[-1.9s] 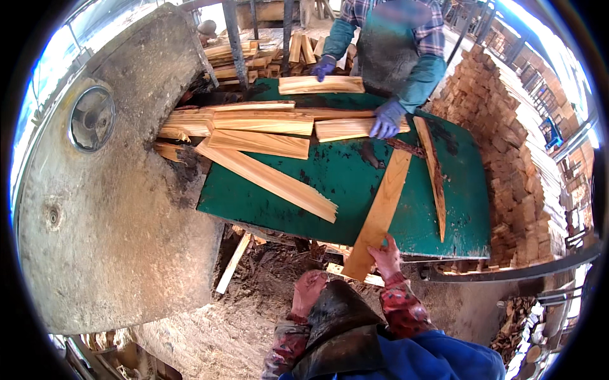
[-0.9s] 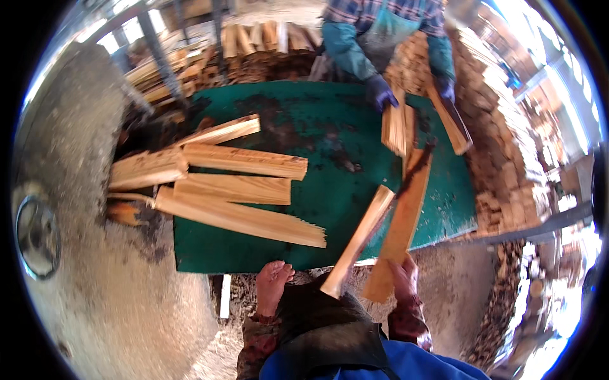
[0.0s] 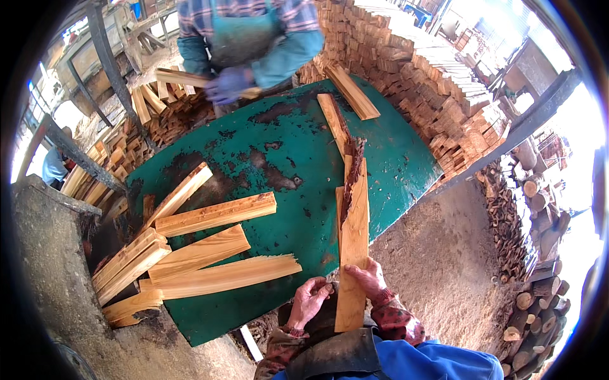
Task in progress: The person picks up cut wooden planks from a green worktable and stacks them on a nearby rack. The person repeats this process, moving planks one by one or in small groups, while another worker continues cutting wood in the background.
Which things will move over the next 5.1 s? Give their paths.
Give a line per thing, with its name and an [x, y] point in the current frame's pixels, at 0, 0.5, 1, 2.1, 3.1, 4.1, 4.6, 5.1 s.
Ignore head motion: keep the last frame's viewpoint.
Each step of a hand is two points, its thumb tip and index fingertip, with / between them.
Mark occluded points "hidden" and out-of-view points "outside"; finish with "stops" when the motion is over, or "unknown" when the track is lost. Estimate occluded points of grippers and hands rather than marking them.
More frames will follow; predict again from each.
bundle of wooden planks: [354, 242] [286, 227] [259, 312] [248, 318] [231, 329] stops
pointed bark-edged plank: [336, 128] [336, 128] [349, 154] [222, 291] [222, 342] hidden hidden hidden
long plank with jagged end: [226, 276] [226, 276] [226, 276] [226, 276] [226, 276] [180, 295] [195, 337] [201, 339]
left hand: [331, 286]/[328, 281] [290, 255]/[303, 233] [255, 312]/[249, 302] [239, 324]/[241, 313] [229, 329]/[224, 322] [223, 326]/[222, 318] [220, 327]/[220, 320] [225, 323]/[218, 321]
right hand: [347, 268]/[349, 259] [338, 294]/[337, 278] [353, 192]/[364, 165] [323, 299]/[307, 281] [174, 289]/[162, 284] [242, 277]/[224, 268] [271, 316]/[250, 313] [224, 267]/[202, 255]

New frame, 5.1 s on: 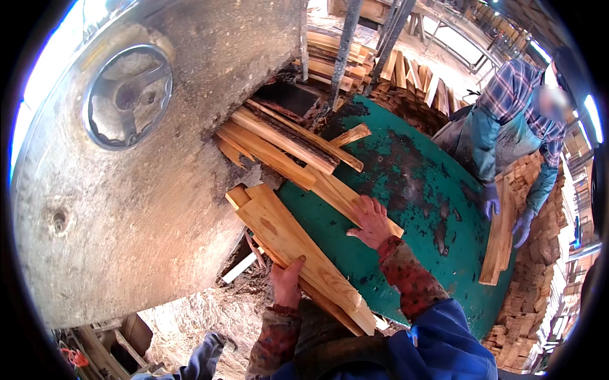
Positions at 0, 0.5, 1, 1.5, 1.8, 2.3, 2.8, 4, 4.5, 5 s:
bundle of wooden planks: [297, 266] [297, 261] [297, 259] [294, 257] [298, 252] [297, 251] [295, 250] [296, 255] stops
flat wooden plank: [347, 201] [343, 243] [324, 239] [311, 247] [314, 247] [319, 248] [316, 246] [311, 250] [311, 248] hidden
narrow wooden planks: [266, 154] [266, 154] [266, 154] [261, 165] [265, 135] [281, 141] [284, 172] [304, 209] [305, 203] [308, 239]
tapered plank with bark: hidden hidden hidden hidden [246, 172] [246, 172] [246, 172] [246, 172] [246, 172] [353, 214]
left hand: [301, 258]/[292, 249] [302, 259]/[295, 249] [301, 257]/[294, 247] [302, 258]/[298, 250] [307, 258]/[302, 250] [311, 260]/[304, 254] [306, 260]/[299, 252] [300, 257]/[295, 249] stops
right hand: [351, 232]/[352, 207] [359, 269]/[354, 250] [340, 265]/[335, 250] [296, 217]/[298, 202] [239, 167]/[246, 134] [254, 146]/[256, 141] [326, 202]/[325, 191] [348, 262]/[358, 238] [356, 257]/[355, 246] [374, 235]/[380, 210]

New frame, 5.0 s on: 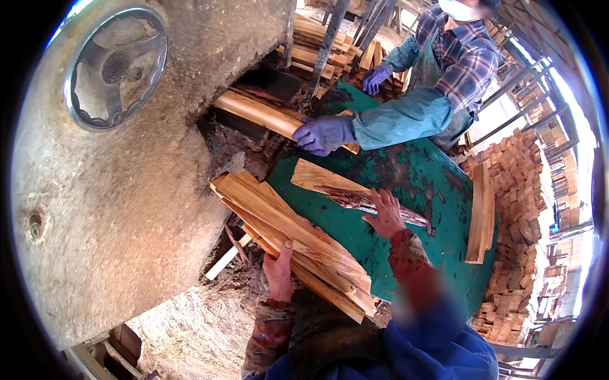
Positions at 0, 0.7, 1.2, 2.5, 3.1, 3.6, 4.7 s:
bundle of wooden planks: [293, 245] [292, 245] [282, 235] [294, 241] stops
tapered plank with bark: [357, 195] [307, 207] [274, 206] [320, 216] [318, 212] hidden hidden
yellowish rough plank: hidden hidden hidden [354, 162] [359, 179] [325, 225] [312, 229]
thin reddish wood strip: hidden hidden [301, 150] [301, 150] [301, 150] [301, 150] [297, 172]
right hand: [364, 219]/[369, 194] [350, 247]/[355, 227] [310, 264]/[317, 235] [368, 172]/[365, 143] [368, 183]/[368, 180] [342, 258]/[352, 231] [336, 191]/[341, 186]

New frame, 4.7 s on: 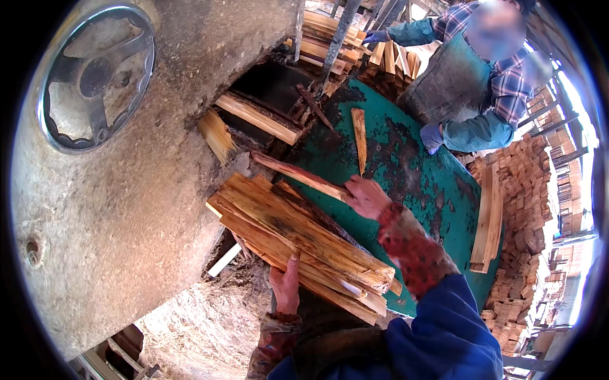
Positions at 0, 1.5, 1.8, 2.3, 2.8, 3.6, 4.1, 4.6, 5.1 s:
bundle of wooden planks: [300, 249] [287, 248] [278, 248] [294, 244] stops
thin reddish wood strip: [304, 178] [278, 227] [281, 227] [285, 228] [287, 230] stops
wide plank with splintered end: [217, 136] [217, 136] [216, 135] [244, 147] [307, 248] [303, 262] [303, 261] [301, 260] [297, 258]
dark bark strip: hidden hidden hidden hidden [427, 189] [427, 189] [333, 185] [313, 210] [307, 210]
right hand: [345, 197]/[350, 192] [231, 161]/[236, 136] [220, 142]/[232, 130] [280, 161]/[280, 156] [353, 277]/[356, 276] [361, 209]/[361, 194] [355, 199]/[358, 182] [338, 227]/[338, 215] [320, 196]/[321, 173]

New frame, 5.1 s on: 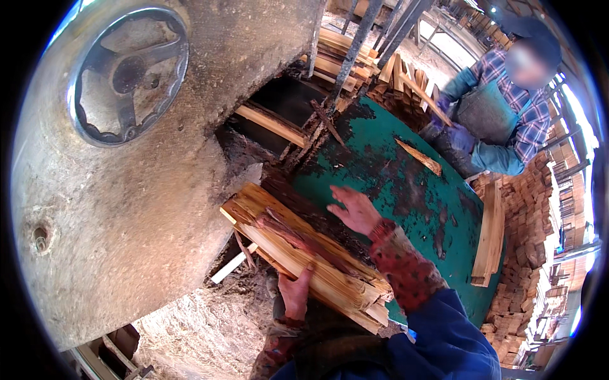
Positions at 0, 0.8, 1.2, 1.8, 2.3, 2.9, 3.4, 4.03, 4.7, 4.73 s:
dark bark strip: [319, 220] [316, 218] [314, 214] [338, 232] [307, 229] [301, 222] [302, 223] hidden hidden hidden
long bark-edged plank: [273, 125] [266, 129] [280, 136] [357, 147] [331, 225] [316, 218] [327, 226] [345, 230] [321, 219] [320, 219]
left hand: [311, 265]/[296, 259] [314, 264]/[300, 258] [315, 265]/[301, 257] [313, 266]/[299, 259] [307, 264]/[295, 258] [307, 263]/[294, 258] [306, 263]/[295, 259] [302, 264]/[290, 254] [297, 266]/[287, 257] [297, 266]/[286, 257]
right hand: [331, 208]/[333, 186] [315, 155]/[316, 146] [315, 146]/[317, 137] [396, 204]/[400, 195] [373, 274]/[380, 250] [344, 258]/[345, 236] [339, 267]/[342, 245] [334, 263]/[339, 245] [350, 248]/[354, 229] [358, 236]/[363, 218]

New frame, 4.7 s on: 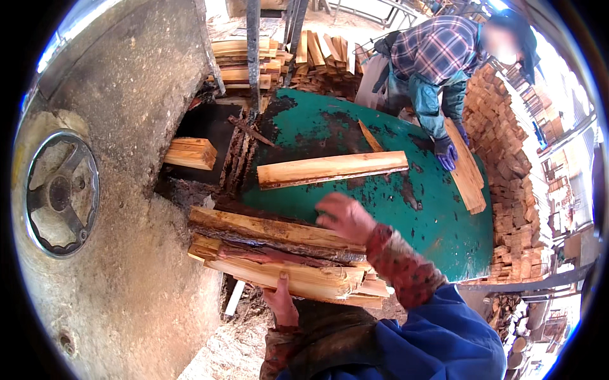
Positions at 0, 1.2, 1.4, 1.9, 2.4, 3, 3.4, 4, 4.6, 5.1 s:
long bark-edged plank: [271, 228] [287, 235] [287, 233] hidden hidden hidden hidden hidden hidden hidden
pale plank with bark edge: [332, 169] [343, 184] [325, 190] [270, 234] [288, 235] [287, 235] [286, 235] [291, 236] [294, 238] [298, 240]
orange plank with dark bark: hidden [222, 146] [222, 146] [222, 146] [223, 158] [242, 156] [242, 158] [264, 147] [277, 160] [300, 160]
right hand: [323, 225]/[321, 206] [343, 190]/[343, 183] [339, 198]/[335, 182] [300, 247]/[289, 224] [285, 193]/[273, 169] [294, 187]/[282, 171] [289, 163]/[284, 146] [316, 159]/[310, 138] [332, 183]/[329, 159] [356, 195]/[357, 165]

